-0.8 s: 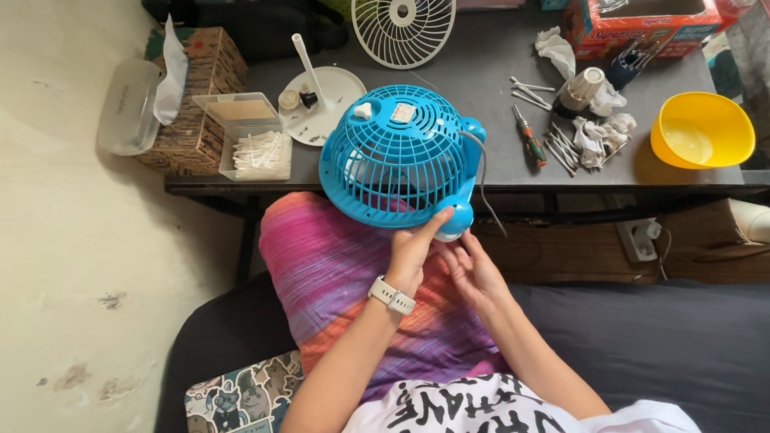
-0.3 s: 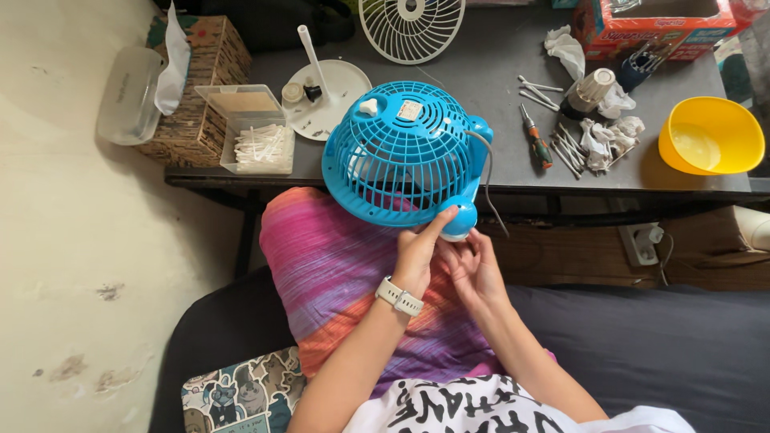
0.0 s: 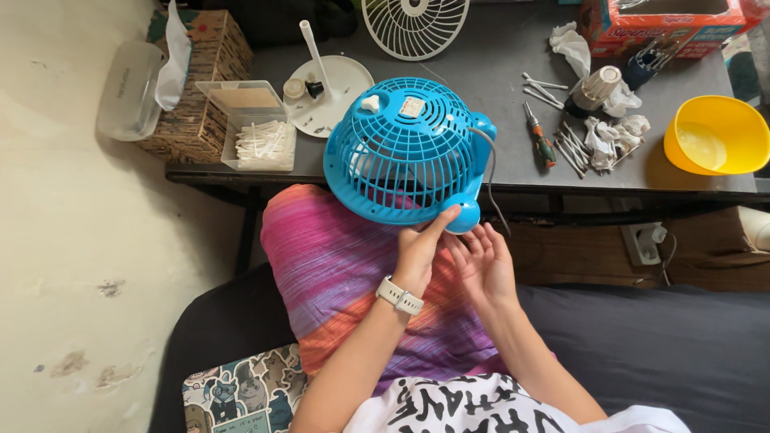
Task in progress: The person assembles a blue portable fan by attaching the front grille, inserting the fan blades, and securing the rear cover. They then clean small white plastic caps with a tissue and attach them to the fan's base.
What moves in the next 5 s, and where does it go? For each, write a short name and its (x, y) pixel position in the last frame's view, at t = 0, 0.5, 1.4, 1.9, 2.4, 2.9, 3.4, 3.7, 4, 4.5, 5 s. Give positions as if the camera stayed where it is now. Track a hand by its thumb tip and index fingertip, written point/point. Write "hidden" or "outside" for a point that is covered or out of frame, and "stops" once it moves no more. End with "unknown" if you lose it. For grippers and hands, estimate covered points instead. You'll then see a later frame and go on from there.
blue fan housing with grille: (409, 152) (400, 168) (403, 173) (418, 174) (414, 162) (414, 169) (408, 172) (403, 171) stops
small metal screw: hidden hidden hidden hidden (346, 91) (337, 81) (403, 159) (459, 224) (445, 231) (442, 230) hidden
left hand: (452, 214)/(451, 208) (439, 238)/(436, 233) (435, 241)/(433, 232) (436, 232)/(431, 211) (437, 227)/(432, 200) (438, 236)/(430, 204) (441, 241)/(441, 235) stops
right hand: (491, 226)/(468, 221) (507, 160)/(506, 162) (421, 66)/(418, 57) (341, 99)/(342, 100) (340, 73)/(336, 73) (346, 81)/(340, 81) (455, 104)/(447, 90) (469, 235)/(470, 204) (452, 240)/(458, 200) (450, 242)/(464, 189) (488, 165)/(489, 154)

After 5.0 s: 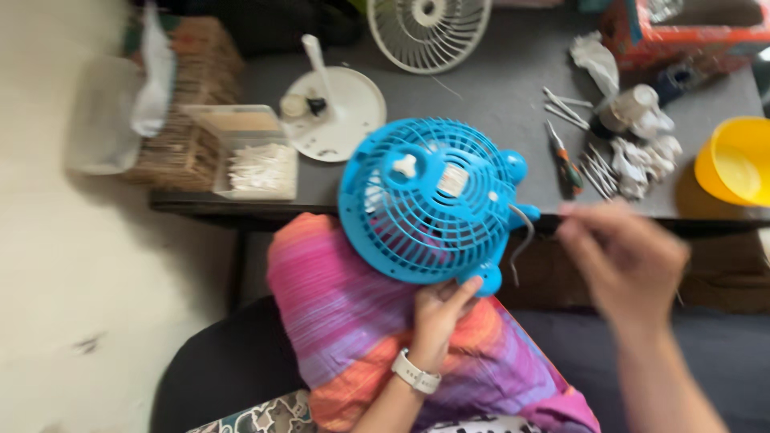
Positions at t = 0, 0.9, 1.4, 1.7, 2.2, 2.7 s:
blue fan housing with grille: (431, 202) (447, 213) (455, 211) (458, 207) (441, 214) (418, 213)
small metal screw: (325, 152) (325, 152) (325, 152) (332, 149) (423, 158) (522, 167)
left hand: (474, 283)/(473, 274) (484, 295)/(472, 258) (487, 285)/(478, 253) (482, 285)/(475, 253) (485, 291)/(476, 264) (467, 294)/(460, 277)
right hand: (559, 225)/(561, 211) (366, 117)/(365, 117) (352, 126)/(347, 126) (339, 146)/(341, 142) (445, 70)/(435, 59) (540, 170)/(537, 160)

